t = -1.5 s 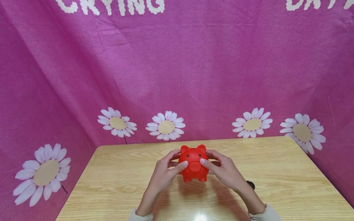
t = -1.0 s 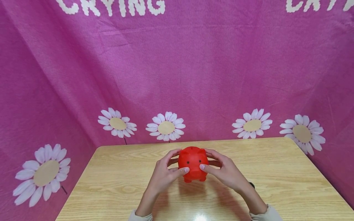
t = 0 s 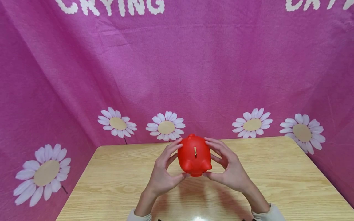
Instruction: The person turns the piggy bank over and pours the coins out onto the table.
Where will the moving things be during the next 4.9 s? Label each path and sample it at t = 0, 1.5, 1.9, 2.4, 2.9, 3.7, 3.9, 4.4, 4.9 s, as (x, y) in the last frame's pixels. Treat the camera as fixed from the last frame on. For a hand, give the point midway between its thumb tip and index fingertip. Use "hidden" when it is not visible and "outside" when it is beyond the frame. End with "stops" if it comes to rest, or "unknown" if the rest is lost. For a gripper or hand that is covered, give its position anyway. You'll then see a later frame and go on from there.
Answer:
left hand: (188, 157) (187, 154) (186, 155) (187, 152) stops

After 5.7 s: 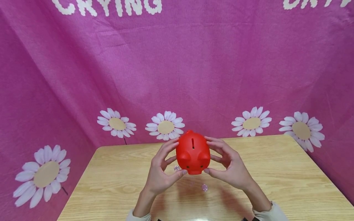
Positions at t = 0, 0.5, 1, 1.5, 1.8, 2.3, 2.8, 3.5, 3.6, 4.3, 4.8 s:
red piggy bank: (193, 153) (192, 154) (192, 156) (192, 161) (192, 160) (192, 155) (193, 154) (192, 156) stops

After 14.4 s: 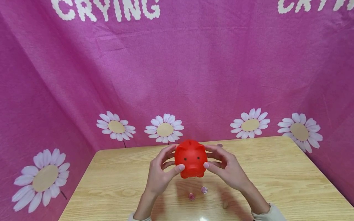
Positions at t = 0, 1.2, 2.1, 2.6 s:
red piggy bank: (191, 159) (190, 158) (191, 157) (191, 147)
left hand: (182, 152) (183, 153) (185, 152) (187, 145)
right hand: (204, 154) (204, 153) (202, 154) (202, 146)

